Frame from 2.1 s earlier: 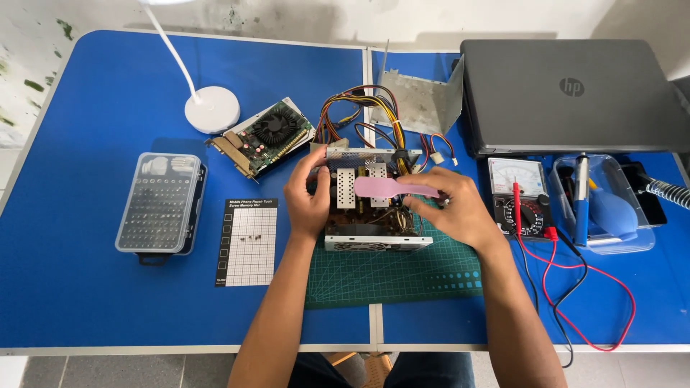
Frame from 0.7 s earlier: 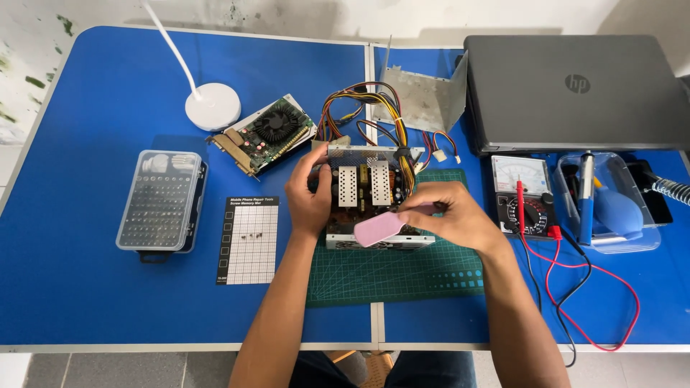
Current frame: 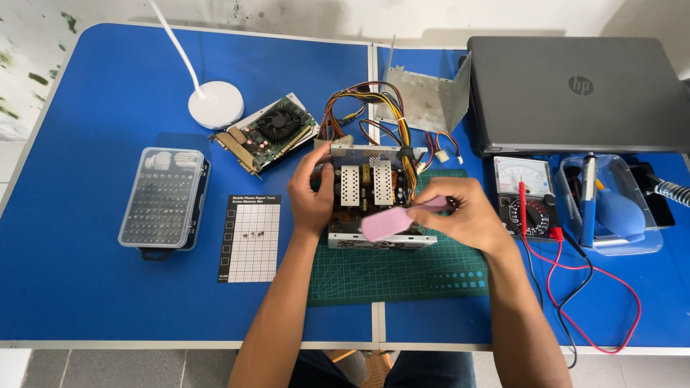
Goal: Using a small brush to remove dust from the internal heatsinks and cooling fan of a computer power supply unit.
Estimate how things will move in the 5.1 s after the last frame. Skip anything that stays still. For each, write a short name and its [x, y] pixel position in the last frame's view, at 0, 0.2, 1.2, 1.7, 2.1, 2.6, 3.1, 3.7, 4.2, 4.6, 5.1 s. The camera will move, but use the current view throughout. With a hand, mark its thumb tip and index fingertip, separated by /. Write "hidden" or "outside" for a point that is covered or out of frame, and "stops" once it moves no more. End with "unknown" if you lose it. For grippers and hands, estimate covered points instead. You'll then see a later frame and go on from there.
pink cleaning brush: [402, 218] [389, 226] [391, 216] [374, 227] [372, 225] [390, 227] [412, 229] [426, 226] [437, 229] [435, 230] [410, 232]
right hand: [408, 214]/[411, 213] [395, 221]/[399, 222] [406, 210]/[398, 208] [391, 219]/[381, 213] [388, 220]/[378, 212] [399, 219]/[392, 222] [418, 221]/[420, 228] [432, 210]/[446, 223] [443, 209]/[457, 222] [440, 210]/[451, 222] [413, 212]/[429, 224]

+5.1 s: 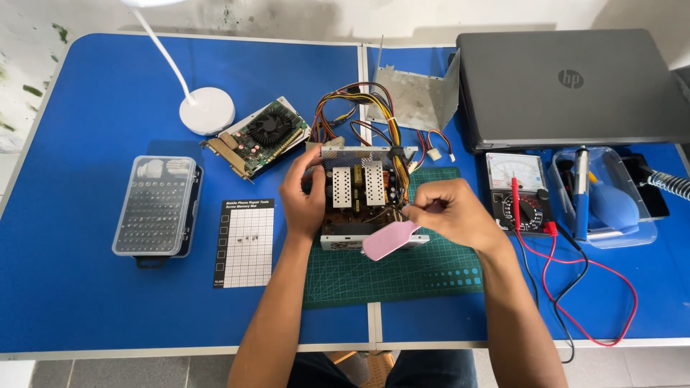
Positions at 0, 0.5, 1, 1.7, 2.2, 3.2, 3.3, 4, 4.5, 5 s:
pink cleaning brush: [402, 232] [405, 233] [402, 224] [358, 223] [368, 223] [376, 205] [376, 201] [378, 181] [374, 161] [377, 152]
computer power supply unit: [369, 198] [369, 199] [368, 199] [368, 198] [373, 218] [387, 229] [389, 227] [402, 225] [393, 207] [395, 207]
left hand: [317, 169]/[322, 147] [318, 169]/[321, 147] [316, 168]/[320, 146] [322, 170]/[324, 148] [329, 169]/[328, 157] [336, 179]/[340, 180] [337, 181]/[340, 182] [335, 195]/[337, 205] [320, 184]/[343, 155] [383, 251]/[379, 197]
right hand: [404, 212]/[421, 223] [409, 213]/[425, 223] [401, 253]/[408, 224] [377, 250]/[374, 220] [383, 255]/[380, 229] [385, 241]/[384, 224] [387, 238]/[384, 220] [385, 212]/[382, 204] [384, 185]/[380, 182] [382, 181]/[384, 181]

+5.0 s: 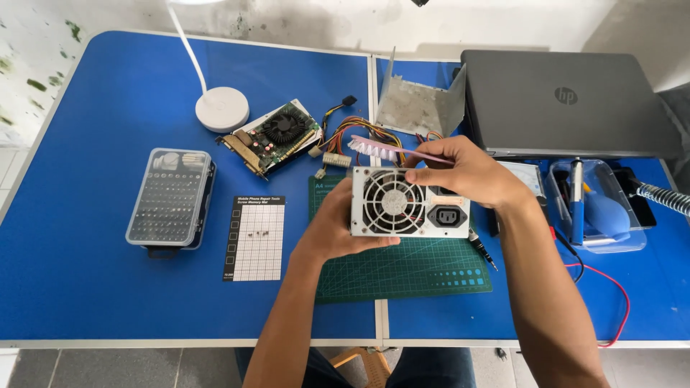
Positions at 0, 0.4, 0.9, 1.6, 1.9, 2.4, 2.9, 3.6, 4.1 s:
pink cleaning brush: [394, 149] [421, 120] [416, 189] [410, 175] [416, 174] [425, 186] [422, 171] [430, 177] [426, 171]
left hand: [395, 244]/[392, 192] [401, 231]/[388, 199] [401, 228]/[386, 189] [402, 230]/[390, 191] stops
right hand: [398, 175]/[398, 176] [447, 117]/[442, 144] [436, 211]/[430, 190] [425, 163]/[415, 163] [430, 146]/[441, 157] [436, 153]/[446, 164] [438, 139]/[448, 154] [445, 140]/[455, 156] [440, 138]/[456, 157]

